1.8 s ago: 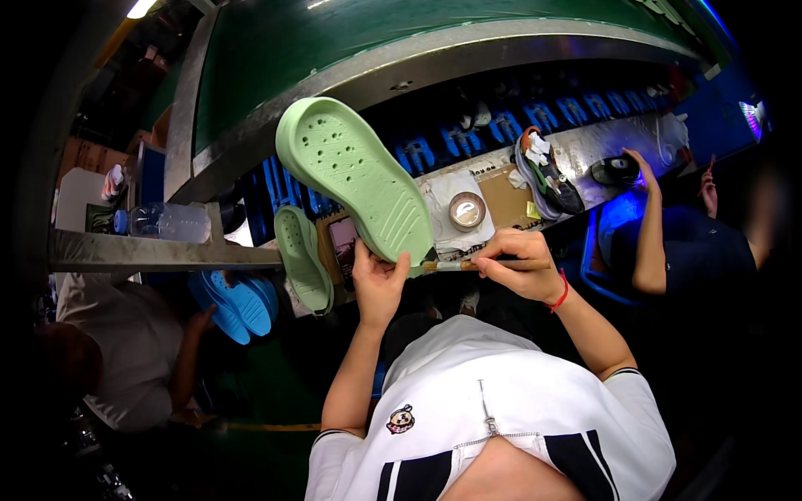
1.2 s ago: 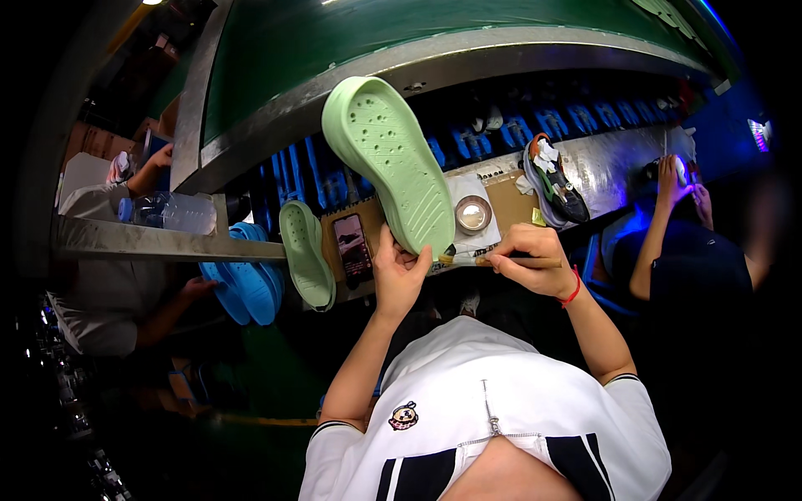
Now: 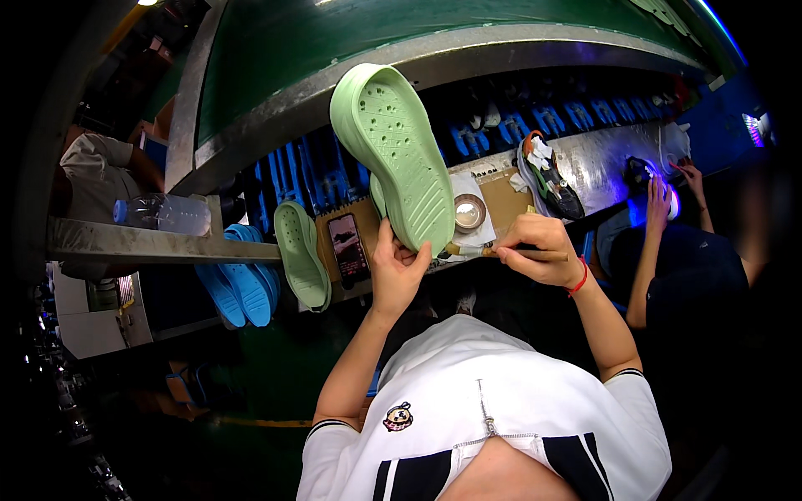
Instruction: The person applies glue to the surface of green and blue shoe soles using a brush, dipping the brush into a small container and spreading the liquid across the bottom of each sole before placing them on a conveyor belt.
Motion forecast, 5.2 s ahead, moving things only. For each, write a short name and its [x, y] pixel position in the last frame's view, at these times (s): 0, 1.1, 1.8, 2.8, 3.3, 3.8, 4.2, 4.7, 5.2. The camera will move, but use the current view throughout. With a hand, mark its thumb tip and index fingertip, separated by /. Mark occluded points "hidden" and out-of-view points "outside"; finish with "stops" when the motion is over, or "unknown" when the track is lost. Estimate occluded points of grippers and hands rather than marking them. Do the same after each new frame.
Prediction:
wooden-handled glue brush: [504, 253] [505, 230] [488, 221] [475, 251] [482, 240] [490, 242] [491, 234] [517, 226] [484, 252]
green shoe sole: [397, 160] outside hidden hidden hidden hidden hidden hidden hidden
green shoe sole: [302, 254] [302, 254] [301, 250] [344, 179] [347, 174] [356, 169] [361, 161] outside hidden
left hand: [428, 243]/[409, 216] [433, 213]/[413, 173] [328, 290]/[279, 278] [396, 245]/[373, 222] [401, 243]/[378, 218] [406, 241]/[383, 217] [409, 238]/[387, 213] outside [392, 260]/[385, 261]
right hand: [502, 252]/[505, 252] [512, 232]/[510, 231] [484, 221]/[486, 216] [476, 250]/[473, 248] [483, 241]/[485, 241] [493, 238]/[493, 239] [492, 235]/[491, 232] [523, 222]/[515, 224] [490, 247]/[486, 248]

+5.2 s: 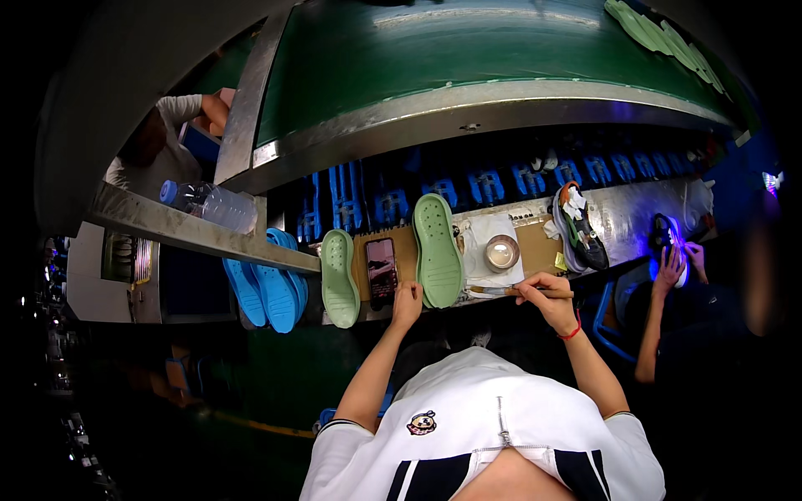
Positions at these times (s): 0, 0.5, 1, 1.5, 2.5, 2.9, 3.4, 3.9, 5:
wooden-handled glue brush: [516, 292] [523, 294] [525, 294] [511, 294] [526, 294] [530, 293] [531, 291] [607, 278] [520, 261]
green shoe sole: [437, 250] [436, 252] [389, 229] [398, 208] [420, 200] [422, 200] [423, 199] [499, 99] hidden
green shoe sole: hidden [450, 300] [450, 300] [450, 300] [450, 300] [450, 300] [450, 300] [450, 300] [437, 250]
left hand: [422, 288]/[415, 288] [412, 269]/[404, 268] [427, 282]/[400, 248] [439, 278]/[406, 242] [449, 277]/[423, 239] [451, 277]/[426, 241] [452, 276]/[421, 233] [500, 165]/[477, 124] [421, 285]/[423, 284]
right hand: [523, 288]/[519, 289] [527, 289]/[523, 289] [532, 291]/[528, 291] [510, 296]/[511, 294] [525, 295]/[526, 294] [527, 295]/[530, 295] [533, 294]/[535, 292] [620, 278]/[614, 276] [515, 260]/[517, 257]

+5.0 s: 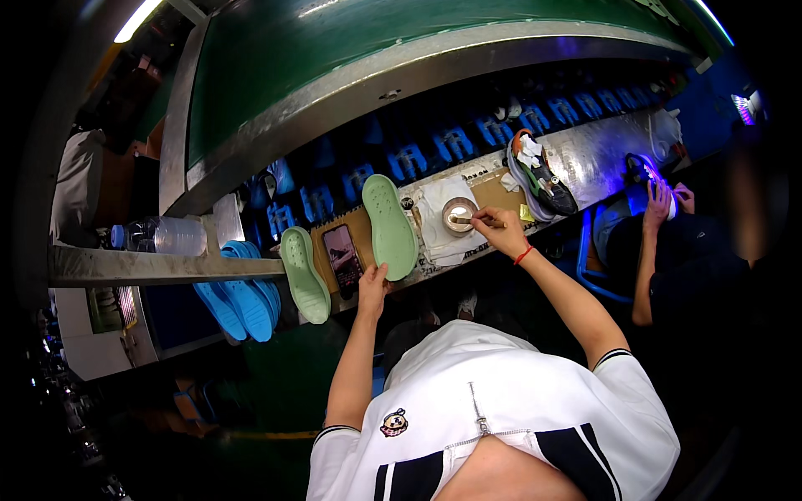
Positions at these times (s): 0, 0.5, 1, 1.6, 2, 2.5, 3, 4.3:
wooden-handled glue brush: [480, 222] [496, 219] [482, 257] [491, 247] [496, 251] [498, 249] [503, 248] [500, 258]
green shoe sole: [390, 228] [359, 205] [367, 187] [378, 182] [385, 178] [387, 177] [388, 177] outside
left hand: [385, 265]/[388, 264] [403, 259]/[380, 231] [414, 248]/[390, 225] [420, 248]/[401, 228] [423, 248]/[406, 229] [425, 248]/[407, 228] [425, 249]/[407, 231] [343, 237]/[337, 231]
right hand: [474, 222]/[476, 218] [494, 217]/[492, 218] [479, 256]/[478, 253] [489, 247]/[491, 247] [494, 248]/[496, 247] [497, 248]/[499, 248] [504, 246]/[506, 246] [503, 253]/[500, 256]

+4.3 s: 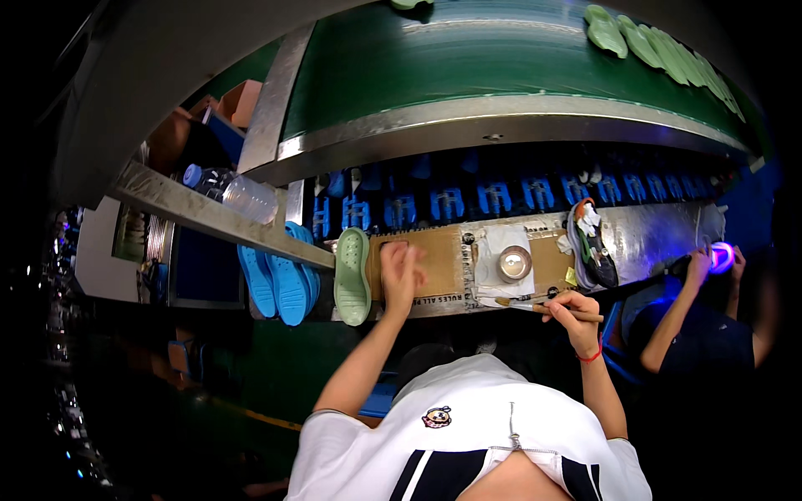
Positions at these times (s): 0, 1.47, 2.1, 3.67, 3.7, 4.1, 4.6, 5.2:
wooden-handled glue brush: [548, 309] [517, 309] [527, 289] [531, 299] [531, 300] [539, 296] stops
green shoe sole: [352, 276] [352, 276] [352, 276] [440, 201] [441, 201] [443, 201] [448, 201] [456, 198]
stacked pair of blue soles: [292, 276] [360, 315] [449, 254] [470, 300] stops
left hand: [410, 252]/[405, 244] [358, 366]/[357, 355] [444, 298]/[437, 290] [462, 274]/[447, 244] [462, 275]/[448, 245] [463, 277]/[448, 247] [466, 280]/[451, 250] [473, 278]/[459, 247]
right hand: [552, 306]/[548, 307] [512, 305]/[509, 306] [528, 285]/[526, 286] [531, 297]/[530, 297] [529, 297]/[528, 297] [537, 296]/[537, 297] [538, 295]/[541, 294] [544, 293]/[546, 292]

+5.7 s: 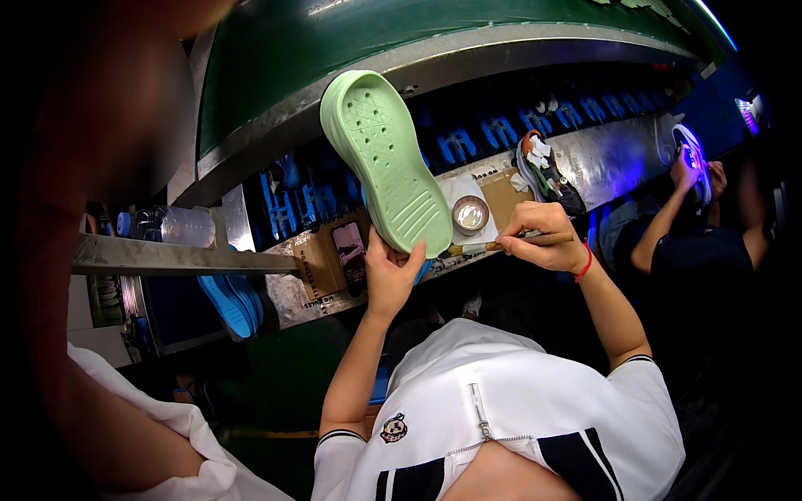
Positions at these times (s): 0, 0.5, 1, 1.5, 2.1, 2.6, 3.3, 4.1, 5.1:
wooden-handled glue brush: [506, 244] [508, 243] [549, 220] [518, 238] [484, 250] [480, 249] [490, 223] [499, 215] [495, 246]
green shoe sole: [388, 165] [390, 166] [400, 147] hidden hidden hidden hidden hidden hidden
blue shoe sole: [227, 304] [227, 304] [227, 304] [227, 304] [230, 301] [237, 305] [294, 276] [292, 274] [365, 165]
blue shoe sole: [249, 301] [249, 301] [249, 301] [249, 301] [248, 296] [254, 298] [308, 265] [308, 243] [308, 243]
left hand: [424, 243]/[401, 215] [424, 245]/[401, 216] [423, 229]/[392, 194] [413, 110]/[384, 67] [236, 336]/[255, 329] [266, 328]/[272, 322] [317, 309]/[321, 304] [330, 324]/[315, 300] [409, 244]/[385, 219]
right hand: [506, 244]/[509, 242] [504, 244]/[505, 244] [565, 215]/[557, 217] [522, 231]/[517, 234] [492, 240]/[489, 245] [479, 242]/[479, 245] [491, 223]/[490, 222] [496, 214]/[495, 215] [492, 243]/[490, 242]

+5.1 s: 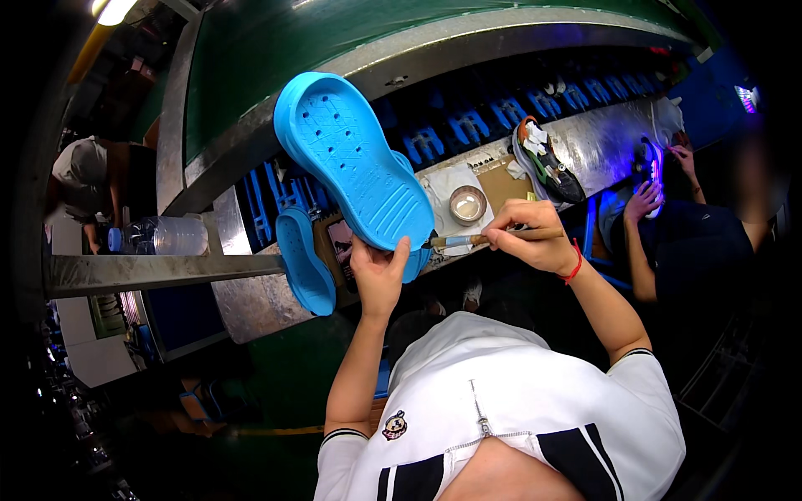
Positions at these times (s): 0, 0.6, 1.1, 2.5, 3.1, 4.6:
wooden-handled glue brush: [495, 238] [493, 239] [523, 223] [488, 210] [513, 209] [502, 225]
blue shoe sole: [355, 163] [359, 158] [382, 130] hidden hidden hidden
blue shoe sole: [306, 261] [306, 261] [306, 261] [298, 257] [347, 183] [374, 144]
left hand: [407, 239]/[380, 214] [410, 237]/[384, 210] [423, 224]/[391, 195] [300, 302]/[301, 291] [394, 242]/[365, 216] [418, 224]/[389, 198]
right hand: [492, 235]/[490, 234] [490, 240]/[491, 237] [524, 220]/[523, 220] [484, 209]/[486, 206] [515, 205]/[510, 207] [498, 224]/[501, 222]

